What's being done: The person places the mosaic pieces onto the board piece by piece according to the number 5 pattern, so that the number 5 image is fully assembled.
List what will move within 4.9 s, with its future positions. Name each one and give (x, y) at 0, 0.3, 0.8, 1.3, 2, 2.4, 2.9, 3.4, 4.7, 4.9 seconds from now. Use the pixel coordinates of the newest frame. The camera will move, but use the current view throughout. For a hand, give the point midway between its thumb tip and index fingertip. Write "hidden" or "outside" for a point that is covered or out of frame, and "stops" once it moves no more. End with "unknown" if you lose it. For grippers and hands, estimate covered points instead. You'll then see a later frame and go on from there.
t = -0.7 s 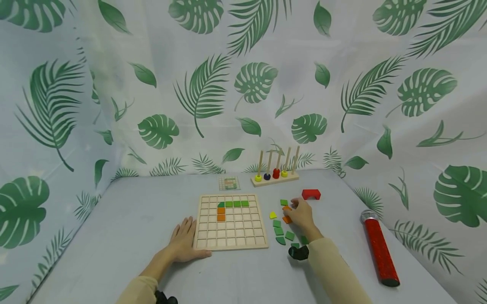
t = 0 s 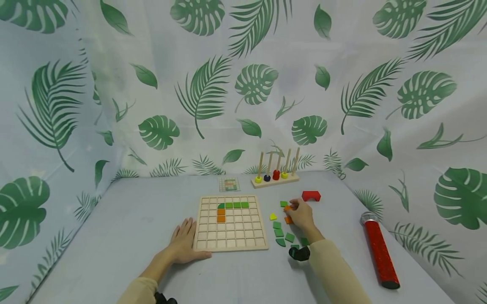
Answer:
orange square tile: (288, 209) (283, 205) (264, 205) (244, 210) (231, 217) stops
right hand: (297, 206) (292, 203) (272, 202) (253, 207) (240, 214) (238, 215) (243, 212) (263, 208) (299, 214) (298, 217)

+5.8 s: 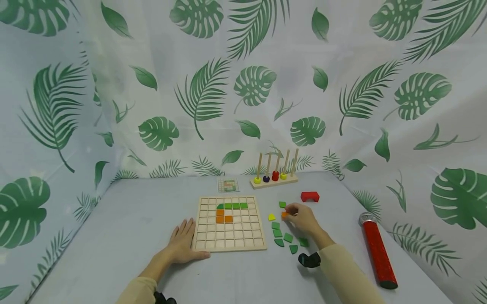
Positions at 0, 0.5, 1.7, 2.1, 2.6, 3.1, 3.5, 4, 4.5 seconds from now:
orange square tile: (285, 215) (275, 212) (241, 217) (237, 219) stops
right hand: (292, 213) (284, 211) (249, 215) (246, 217) (246, 217) (264, 209) (282, 209) (282, 215) (280, 215)

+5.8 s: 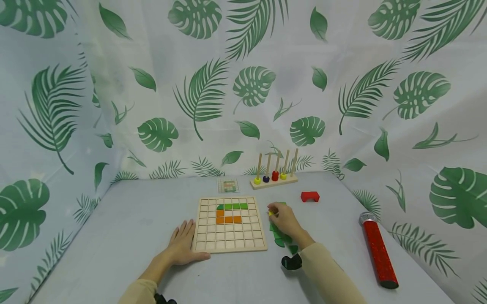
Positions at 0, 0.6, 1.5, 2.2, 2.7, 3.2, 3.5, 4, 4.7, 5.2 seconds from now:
yellow quarter-circle tile: (270, 214) (253, 216) (245, 218) stops
green square tile: (273, 227) (273, 227) (273, 227) (273, 227) (273, 227) (273, 227) (272, 227) (271, 224) (276, 220) (263, 222)
right hand: (276, 211) (259, 214) (251, 215) (262, 209) (280, 214) (283, 221) (282, 223) (280, 220) (285, 217) (273, 218)

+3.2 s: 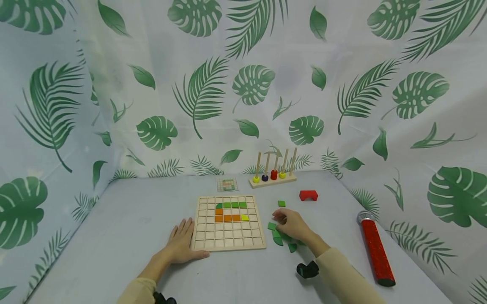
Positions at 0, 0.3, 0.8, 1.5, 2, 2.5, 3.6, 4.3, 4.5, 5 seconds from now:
green square tile: (272, 226) (271, 226) (270, 223) (274, 219) (262, 221) (249, 224) (245, 224) stops
right hand: (282, 220) (280, 222) (279, 219) (284, 215) (272, 217) (259, 220) (255, 221) (268, 218) (279, 217) (301, 220)

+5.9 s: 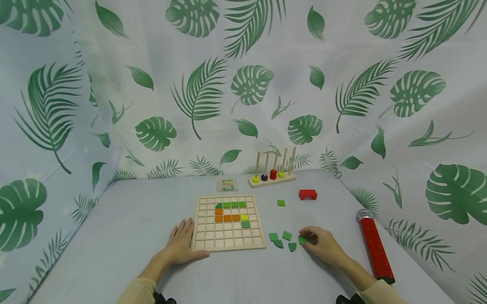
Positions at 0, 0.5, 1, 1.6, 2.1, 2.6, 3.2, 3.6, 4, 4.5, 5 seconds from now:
green square tile: (302, 240) (302, 233) (288, 227) (264, 225) (247, 227) (246, 229) stops
right hand: (308, 238) (308, 230) (295, 224) (271, 222) (255, 227) (252, 228) (252, 229) (261, 221) (277, 215) (287, 222) (298, 232)

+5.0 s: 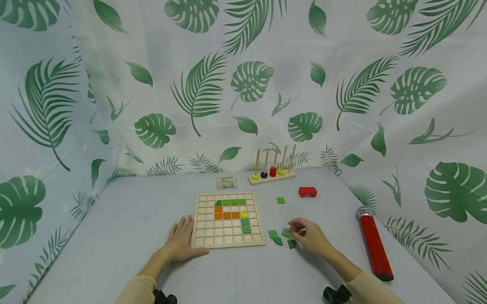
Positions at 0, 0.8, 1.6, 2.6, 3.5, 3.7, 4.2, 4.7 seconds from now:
green quarter-circle tile: (291, 243) (292, 243) (286, 235) (250, 235) stops
right hand: (297, 229) (297, 240) (291, 232) (255, 232) (254, 231) (258, 227) (281, 220) (295, 222)

